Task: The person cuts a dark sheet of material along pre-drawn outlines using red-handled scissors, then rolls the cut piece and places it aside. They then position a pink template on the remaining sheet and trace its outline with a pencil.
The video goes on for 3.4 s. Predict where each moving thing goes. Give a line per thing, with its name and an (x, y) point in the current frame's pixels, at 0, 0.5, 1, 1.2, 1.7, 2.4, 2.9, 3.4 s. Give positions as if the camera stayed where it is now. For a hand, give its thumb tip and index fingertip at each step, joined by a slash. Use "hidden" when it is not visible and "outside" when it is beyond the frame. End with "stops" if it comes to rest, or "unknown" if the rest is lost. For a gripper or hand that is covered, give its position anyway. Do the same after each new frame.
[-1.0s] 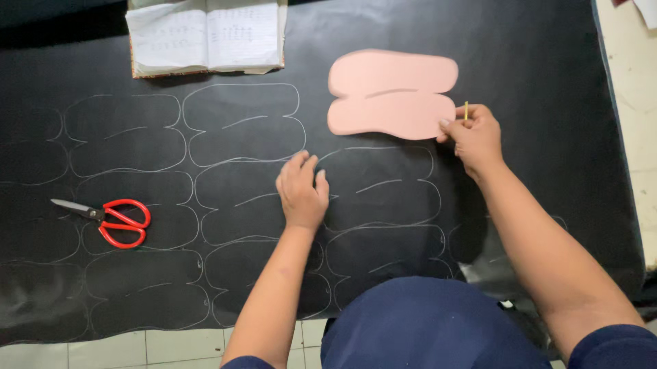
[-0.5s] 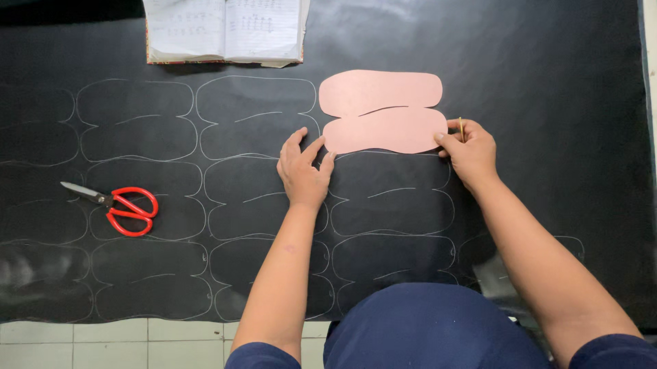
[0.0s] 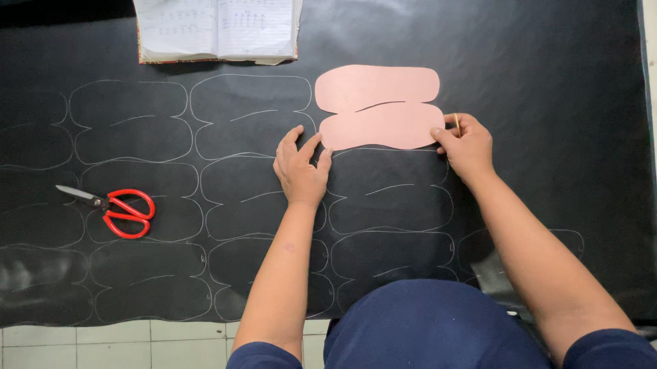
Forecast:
yellow pencil: (457, 125) (456, 125) (443, 113) (409, 121) (322, 144) (317, 103) (337, 63) (445, 65)
left hand: (330, 153)/(319, 137) (330, 153)/(320, 138) (391, 165)/(383, 138) (409, 174)/(390, 141) (407, 166)/(403, 155) (406, 179)/(389, 141) stops
right hand: (434, 129)/(441, 122) (434, 128)/(441, 121) (425, 120)/(436, 113) (379, 108)/(379, 107) (320, 147)/(323, 144) (316, 100)/(319, 99) (335, 62)/(339, 61) (437, 66)/(439, 66)

